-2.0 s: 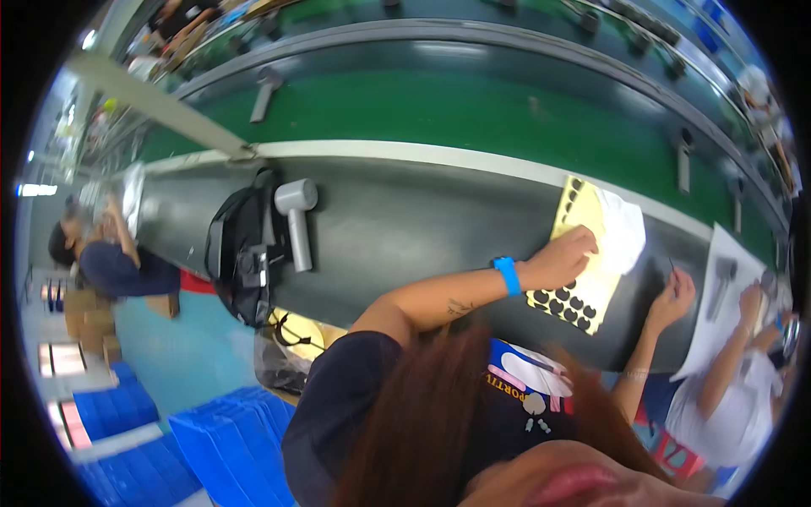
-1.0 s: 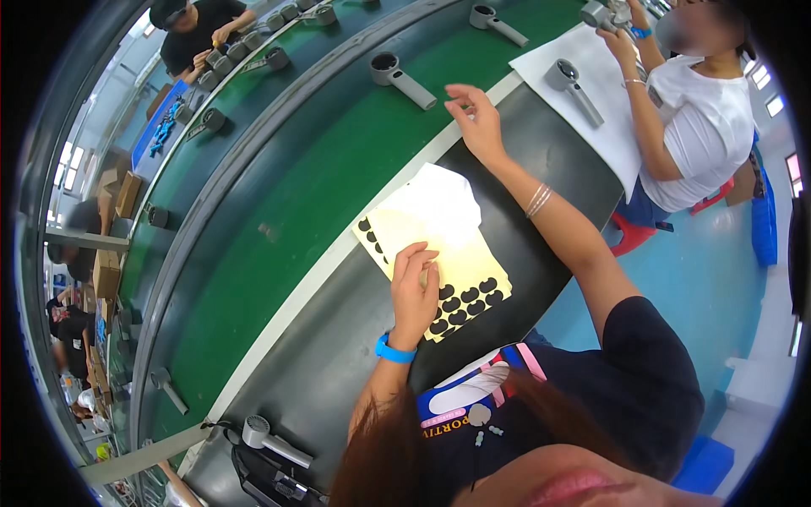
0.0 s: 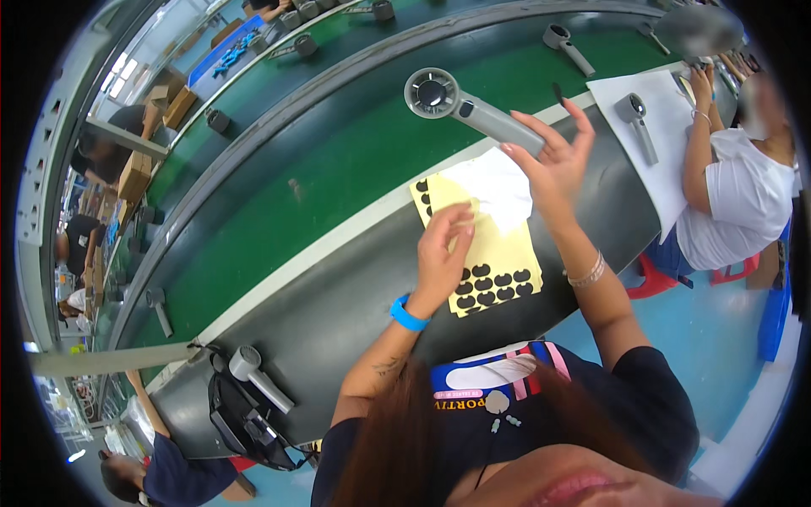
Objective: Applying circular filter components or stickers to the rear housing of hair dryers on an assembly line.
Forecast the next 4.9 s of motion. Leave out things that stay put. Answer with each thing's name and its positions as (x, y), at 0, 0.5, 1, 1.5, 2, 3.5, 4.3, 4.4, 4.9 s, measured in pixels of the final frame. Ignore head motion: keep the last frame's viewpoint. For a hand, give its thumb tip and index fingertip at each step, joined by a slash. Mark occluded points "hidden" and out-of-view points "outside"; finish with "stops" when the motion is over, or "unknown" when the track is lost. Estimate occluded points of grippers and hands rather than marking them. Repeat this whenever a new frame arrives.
gray hair dryer: (471, 112) (458, 237) (459, 235) (439, 233) (459, 260) (452, 274) (466, 274) stops
round black sticker: (558, 93) (588, 215) (571, 228) (548, 216) hidden (496, 280) (502, 288) stops
left hand: (469, 228)/(467, 207) (459, 222)/(464, 187) (477, 231)/(470, 191) (476, 240)/(461, 192) (482, 271)/(469, 218) (485, 291)/(485, 252) (488, 300)/(499, 264) stops
right hand: (505, 146)/(546, 102) (505, 276)/(565, 220) (493, 296)/(565, 237) (501, 293)/(553, 220) (486, 225)/(529, 131) (511, 279)/(513, 241) (516, 285)/(532, 236) stops

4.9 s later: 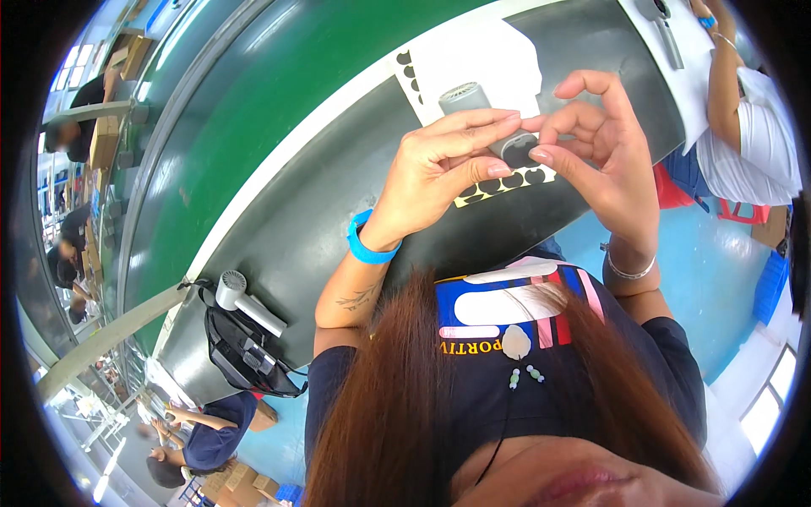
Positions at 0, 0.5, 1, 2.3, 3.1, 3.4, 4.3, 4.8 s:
gray hair dryer: (479, 110) (497, 105) (497, 103) (466, 68) (478, 76) (453, 98) (347, 157) (219, 170)
white wiping cloth: (501, 61) (501, 61) (501, 61) (501, 61) (501, 61) (501, 61) (444, 22) (468, 50)
left hand: (500, 166)/(516, 126) (498, 169)/(513, 127) (506, 173)/(519, 130) (417, 196)/(398, 168) (450, 206)/(430, 187) (461, 200)/(450, 154) (406, 137)/(435, 123) (360, 138)/(391, 112)
right hand: (538, 150)/(557, 91) (537, 154)/(555, 94) (540, 156)/(558, 97) (472, 122)/(437, 97) (462, 127)/(453, 90) (455, 134)/(455, 86) (420, 60)/(400, 16) outside

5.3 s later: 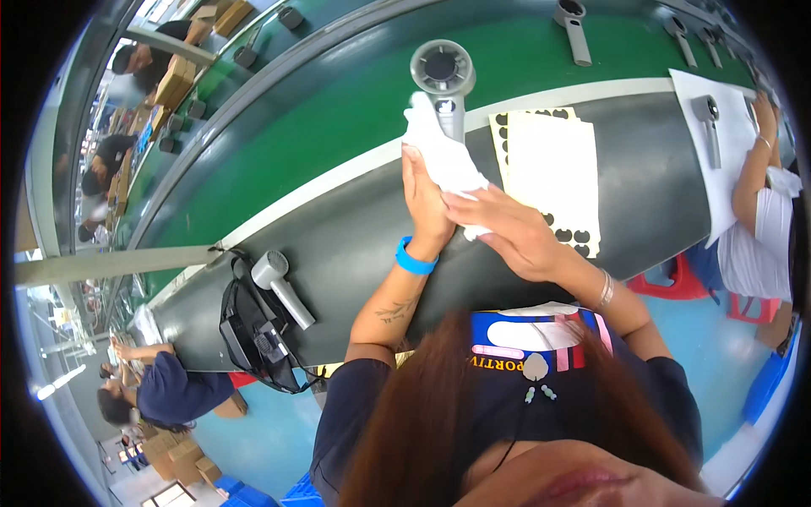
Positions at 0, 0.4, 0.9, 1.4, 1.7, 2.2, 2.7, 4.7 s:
gray hair dryer: (446, 101) (383, 83) (361, 59) (329, 137) stops
gray hair dryer: (574, 30) (574, 30) (574, 30) (574, 30) (574, 30) (574, 30) (574, 30) (556, 180)
white wiping cloth: (444, 158) (636, 162) (646, 175) (642, 169) stops
round black sticker: hidden hidden hidden hidden hidden (564, 207) (584, 202) (573, 217)
left hand: (396, 151)/(421, 131) (384, 98)/(405, 99) (357, 73)/(358, 77) (449, 138)/(444, 117) (538, 240)/(540, 176) (534, 240)/(534, 175) (533, 202)/(529, 151) (561, 237)/(575, 193)
right hand: (482, 228)/(461, 207) (642, 154)/(642, 141) (608, 160)/(611, 142) (566, 205)/(566, 185) (563, 193)/(556, 168) (554, 209)/(559, 204) (595, 206)/(599, 204) (591, 223)/(614, 193)

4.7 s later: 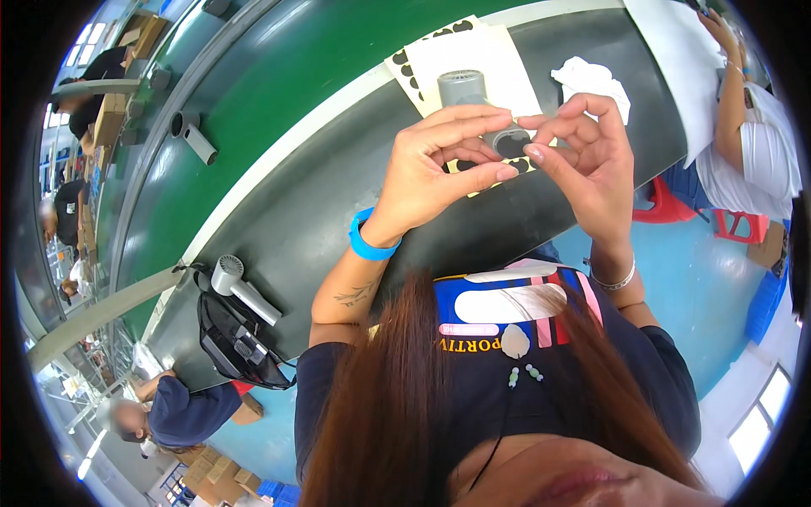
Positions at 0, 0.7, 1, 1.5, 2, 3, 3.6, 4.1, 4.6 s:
gray hair dryer: (474, 104) (485, 89) (489, 86) (494, 84) (500, 81) (497, 76) (434, 76) (412, 31) (300, 22)
round black sticker: (512, 146) (514, 138) (513, 137) (515, 135) (519, 135) (510, 128) hidden hidden hidden
left hand: (502, 171)/(510, 118) (499, 156)/(509, 113) (498, 153)/(509, 114) (501, 149)/(511, 113) (504, 139)/(512, 113) (491, 126)/(502, 104) (455, 135)/(454, 105) (437, 148)/(416, 103) (306, 46)/(299, 47)
right hand: (535, 149)/(559, 111) (537, 142)/(558, 105) (536, 142)/(558, 102) (539, 139)/(559, 101) (543, 136)/(566, 99) (550, 119)/(564, 82) (469, 127)/(452, 82) (440, 65)/(416, 53) (504, 90)/(500, 78)

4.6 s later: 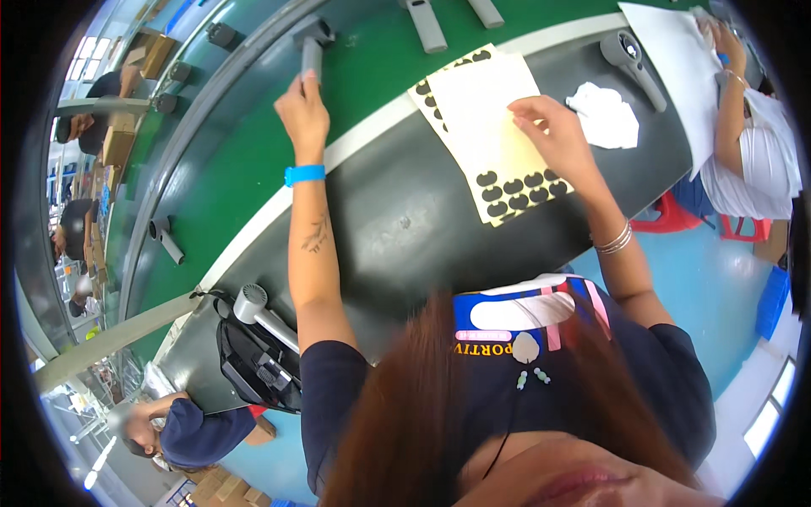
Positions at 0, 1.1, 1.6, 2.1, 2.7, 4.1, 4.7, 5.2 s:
gray hair dryer: (310, 53) (215, 186) stops
gray hair dryer: (423, 20) (401, 98) (461, 140) (463, 141) (463, 142) (450, 157) (258, 118) (257, 133)
gray hair dryer: (485, 10) (485, 10) (485, 10) (485, 10) (485, 10) (485, 10) (485, 10) (301, 84)
round black sticker: hidden (518, 174) (502, 177) (504, 177) (501, 176) (479, 182) (280, 123) hidden
left hand: (316, 77)/(308, 77) (421, 95)/(387, 70) (487, 186)/(491, 147) (503, 201)/(499, 150) (498, 194)/(498, 151) (473, 189)/(477, 151) (270, 123)/(267, 107) (320, 114)/(295, 125)
right hand: (514, 122)/(510, 110) (515, 175)/(517, 169) (523, 179)/(543, 143) (524, 174)/(538, 137) (522, 172)/(533, 138) (535, 142)/(550, 113) (558, 151)/(556, 143) (554, 168)/(557, 162)

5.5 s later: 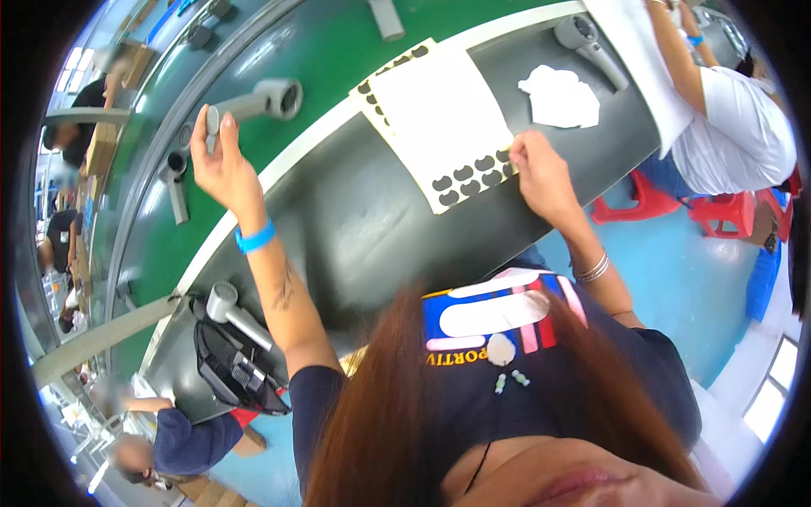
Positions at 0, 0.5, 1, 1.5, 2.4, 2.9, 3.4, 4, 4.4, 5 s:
gray hair dryer: (253, 104) (427, 136) (432, 138) (436, 138) stops
round black sticker: (504, 156) (504, 160) (444, 180) (451, 181) (452, 179) (458, 178) stops
left hand: (231, 117)/(214, 108) (428, 170)/(428, 137) (449, 191)/(448, 144) (459, 193)/(458, 147) (456, 188)/(459, 148) (460, 187)/(463, 151) (461, 186)/(461, 145) (458, 186)/(460, 142) (463, 193)/(463, 145) (458, 186)/(460, 141)
right hand: (519, 157)/(521, 152) (526, 156)/(528, 151) (489, 167)/(498, 133) (491, 170)/(505, 137) (490, 171)/(507, 141) (491, 171)/(507, 143) (494, 174)/(511, 142) (495, 164)/(506, 134) (498, 173)/(504, 156) (492, 170)/(508, 124)

